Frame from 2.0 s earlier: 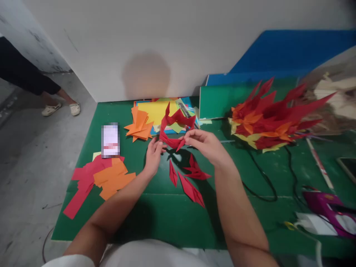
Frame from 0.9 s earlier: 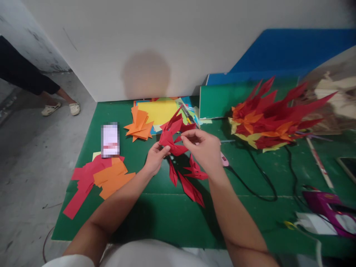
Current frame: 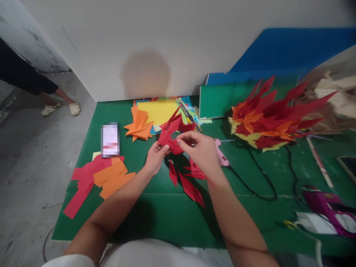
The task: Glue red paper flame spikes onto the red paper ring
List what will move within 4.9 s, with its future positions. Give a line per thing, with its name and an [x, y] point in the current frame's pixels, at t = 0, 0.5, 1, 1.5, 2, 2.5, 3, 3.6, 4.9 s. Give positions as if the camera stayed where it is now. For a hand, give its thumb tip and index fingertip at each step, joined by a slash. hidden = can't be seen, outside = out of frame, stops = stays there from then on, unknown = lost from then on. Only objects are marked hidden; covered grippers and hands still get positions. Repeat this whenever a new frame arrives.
pink hot glue gun: [220, 153] [220, 153] [220, 153] [220, 153] [220, 153] [220, 153] [220, 153] [220, 153] [213, 146]
folded red paper spike: [173, 174] [173, 174] [173, 174] [173, 174] [173, 174] [173, 174] [173, 174] [173, 174] [171, 164]
left hand: [170, 145]/[166, 142] [170, 144]/[165, 142] [170, 144]/[165, 142] [169, 143]/[165, 141] [168, 142]/[164, 141] [167, 142]/[164, 141] [166, 142]/[163, 140] [164, 140]/[163, 139] [173, 182]/[179, 185]
right hand: [178, 140]/[177, 139] [178, 140]/[177, 140] [174, 145]/[174, 136] [173, 146]/[172, 136] [171, 146]/[168, 136] [170, 147]/[167, 137] [170, 147]/[166, 137] [175, 146]/[174, 133] [210, 154]/[215, 150]

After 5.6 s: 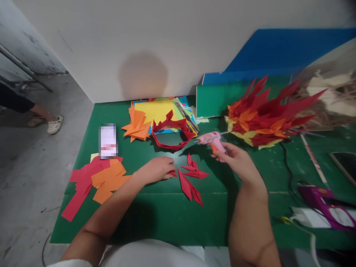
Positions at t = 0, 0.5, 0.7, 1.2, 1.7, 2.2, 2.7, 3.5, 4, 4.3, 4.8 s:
pink hot glue gun: [212, 141] [215, 140] [216, 138] [206, 142] [203, 144] [204, 144] [206, 143] [208, 143] stops
folded red paper spike: [173, 174] [178, 158] [175, 155] [174, 151] [175, 151] [174, 151] [172, 149] [170, 148] [169, 147] stops
left hand: [175, 175]/[173, 174] [178, 158]/[185, 156] [172, 147]/[175, 148] [170, 145]/[174, 144] [170, 145]/[175, 144] [169, 144]/[173, 144] [166, 142]/[171, 142] [165, 141]/[168, 140] [162, 140]/[166, 138] [159, 138]/[163, 136] [165, 142]/[160, 134]
right hand: [214, 151]/[213, 144] [212, 151]/[217, 144] [211, 151]/[212, 146] [198, 153]/[208, 154] [198, 152]/[208, 156] [201, 152]/[209, 157] [203, 152]/[212, 157] [207, 152]/[214, 157] [205, 152]/[217, 157] [211, 146]/[214, 146] [208, 145]/[214, 151]

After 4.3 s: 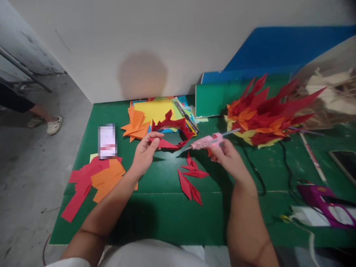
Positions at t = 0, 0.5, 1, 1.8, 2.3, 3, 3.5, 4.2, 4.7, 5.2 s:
red paper ring with flame spikes: [172, 132] [172, 132] [172, 132] [172, 132] [171, 130] [170, 135] [167, 137] stops
folded red paper spike: [166, 145] [166, 147] [168, 151] [174, 149] [180, 141] [188, 129] [180, 132] [177, 134] stops
left hand: [158, 138]/[162, 136] [164, 141]/[159, 134] [167, 146]/[168, 140] [157, 151]/[156, 157] [164, 140]/[161, 143] [165, 142]/[164, 141] stops
right hand: [210, 146]/[213, 146] [207, 144]/[213, 151] [181, 144]/[177, 143] [178, 143]/[180, 147] [183, 136]/[187, 138] [197, 125]/[203, 128] [185, 130]/[189, 133] [182, 132]/[187, 134] [180, 131]/[184, 134] [170, 140]/[172, 130]

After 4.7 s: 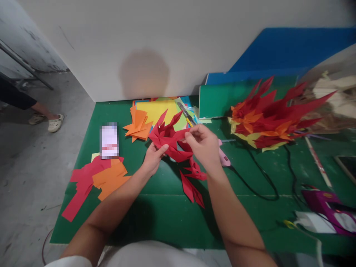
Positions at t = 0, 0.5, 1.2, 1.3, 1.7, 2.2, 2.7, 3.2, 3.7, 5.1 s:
left hand: [170, 144]/[165, 140] [170, 144]/[165, 141] [170, 145]/[166, 139] [170, 145]/[167, 139] [171, 145]/[167, 138] [170, 144]/[166, 137] [169, 143]/[164, 139] [163, 140]/[158, 135] [164, 141]/[155, 137] [176, 157]/[179, 145]
right hand: [185, 133]/[188, 136] [174, 141]/[176, 131] [173, 141]/[175, 133] [174, 141]/[176, 133] [174, 141]/[176, 132] [172, 143]/[174, 131] [171, 143]/[175, 127] [178, 146]/[173, 136] [179, 138]/[180, 131] unknown

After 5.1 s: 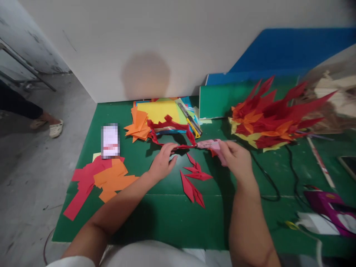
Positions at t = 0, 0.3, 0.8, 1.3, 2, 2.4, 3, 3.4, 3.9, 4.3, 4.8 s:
pink hot glue gun: hidden [211, 146] [213, 148] [213, 147] [220, 144] [215, 148] [210, 150] [209, 150] [211, 150] stops
small folded red paper spike: [191, 170] [191, 170] [191, 170] [185, 175] [179, 157] [180, 158] [179, 157] [179, 156] [176, 154] stops
left hand: [176, 157]/[179, 145] [175, 154]/[180, 146] [190, 173]/[197, 169] [188, 173]/[193, 173] [180, 158]/[184, 158] [179, 154]/[177, 151] [177, 152]/[174, 151] [177, 151]/[174, 151] [175, 150]/[172, 149] [173, 148]/[170, 148] [172, 147]/[170, 148]

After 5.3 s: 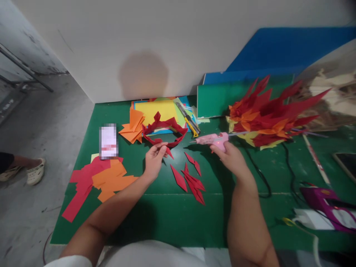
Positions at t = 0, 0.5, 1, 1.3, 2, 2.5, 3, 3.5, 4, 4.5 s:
red paper ring with flame spikes: [164, 131] [164, 131] [164, 131] [164, 131] [164, 131] [171, 128] [169, 133] stops
pink hot glue gun: [215, 141] [208, 145] [216, 149] stops
small folded red paper spike: [169, 152] [170, 153] [173, 154] [174, 155] [174, 149] [183, 140] [184, 141] [180, 138] [174, 141] [171, 144]
left hand: [167, 146]/[166, 144] [170, 148]/[167, 143] [174, 151]/[171, 150] [175, 151]/[173, 150] [169, 148]/[163, 145] [169, 144]/[168, 144] [167, 144]/[164, 145] [172, 146]/[167, 145] stops
right hand: [210, 146]/[219, 151] [208, 147]/[219, 150] [176, 148]/[173, 148] [177, 149]/[173, 149] [176, 144]/[178, 146] [187, 133]/[190, 136] [187, 135]/[190, 137] [185, 134]/[185, 136] [177, 140]/[177, 140] [176, 141]/[175, 142]

